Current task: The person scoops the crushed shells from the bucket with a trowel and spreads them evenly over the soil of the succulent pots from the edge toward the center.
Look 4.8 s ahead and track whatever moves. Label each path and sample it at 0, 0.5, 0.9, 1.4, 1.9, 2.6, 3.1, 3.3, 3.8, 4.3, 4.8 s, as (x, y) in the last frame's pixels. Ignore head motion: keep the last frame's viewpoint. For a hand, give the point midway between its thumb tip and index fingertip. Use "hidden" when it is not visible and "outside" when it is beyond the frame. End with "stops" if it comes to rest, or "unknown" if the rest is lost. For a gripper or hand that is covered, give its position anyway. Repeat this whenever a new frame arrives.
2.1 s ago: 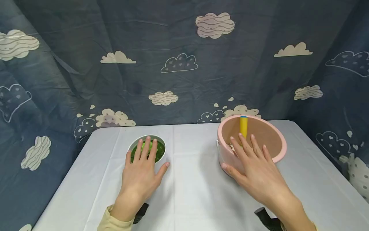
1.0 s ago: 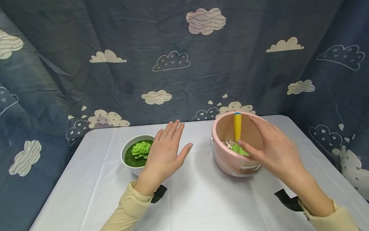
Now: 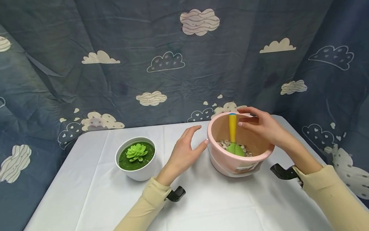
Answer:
green trowel with yellow handle: (233, 139) (232, 138) (232, 139) (232, 137) (237, 121) (241, 125) (240, 126) (239, 126) (231, 129) (228, 135) (231, 138)
left hand: (209, 133) (221, 132) stops
right hand: (242, 118) (235, 118) (234, 121) (236, 119) (249, 107) (251, 115) (251, 116) (248, 114) (240, 119) (238, 123) (237, 125)

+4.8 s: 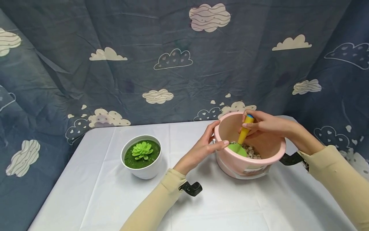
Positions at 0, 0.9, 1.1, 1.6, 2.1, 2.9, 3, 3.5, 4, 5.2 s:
green trowel with yellow handle: (241, 140) (253, 139) (255, 140) (263, 139) (269, 137) (274, 134) (272, 134) (267, 131) (256, 129) (230, 125)
left hand: (229, 130) (229, 131) (228, 131) (228, 131) (228, 131) (228, 131) (228, 132) (222, 131) (210, 131) (165, 136)
right hand: (246, 125) (262, 120) (265, 121) (279, 122) (289, 122) (299, 122) (299, 121) (296, 118) (283, 116) (257, 112)

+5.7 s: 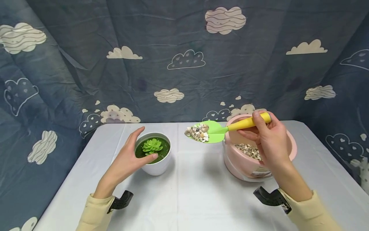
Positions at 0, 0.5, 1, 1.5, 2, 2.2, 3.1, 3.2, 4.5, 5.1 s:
green trowel with yellow handle: (229, 128) (217, 132) (200, 134) (183, 136) (179, 137) (176, 138) (174, 137) (173, 137) (168, 135) (164, 136)
left hand: (156, 140) (150, 148) (150, 149) unknown
right hand: (258, 114) (242, 118) (224, 120) (206, 122) (199, 124) (197, 125) (194, 127) (194, 127) (186, 124) (181, 126)

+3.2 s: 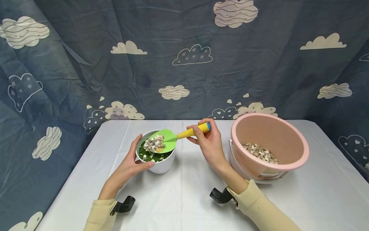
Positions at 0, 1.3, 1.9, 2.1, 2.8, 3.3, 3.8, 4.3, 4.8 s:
green trowel with yellow handle: (178, 136) (172, 134) (169, 135) (170, 134) (179, 134) (180, 134) (181, 131) (182, 131) (190, 131)
right hand: (200, 126) (191, 124) (186, 125) (188, 124) (200, 122) (202, 122) (204, 121) (207, 120) (218, 119)

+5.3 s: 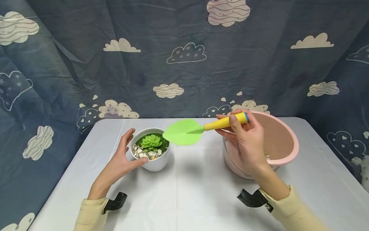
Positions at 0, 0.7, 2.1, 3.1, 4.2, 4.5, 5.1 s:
green trowel with yellow handle: (206, 127) (237, 123) (277, 123) (263, 126) (268, 133) (270, 139) (267, 145)
left hand: (147, 142) (174, 138) (224, 137) (241, 131) stops
right hand: (235, 115) (270, 113) (307, 114) (271, 120) (277, 125) (276, 125) (269, 129)

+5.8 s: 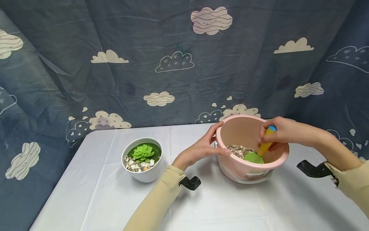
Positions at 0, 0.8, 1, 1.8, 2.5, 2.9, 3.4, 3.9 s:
green trowel with yellow handle: (261, 151) (258, 151) (259, 151) (248, 147) (255, 138) (262, 137) (271, 137) (272, 139)
right hand: (263, 140) (262, 133) (263, 132) (255, 127) (278, 121) (293, 124) (305, 127) (310, 131)

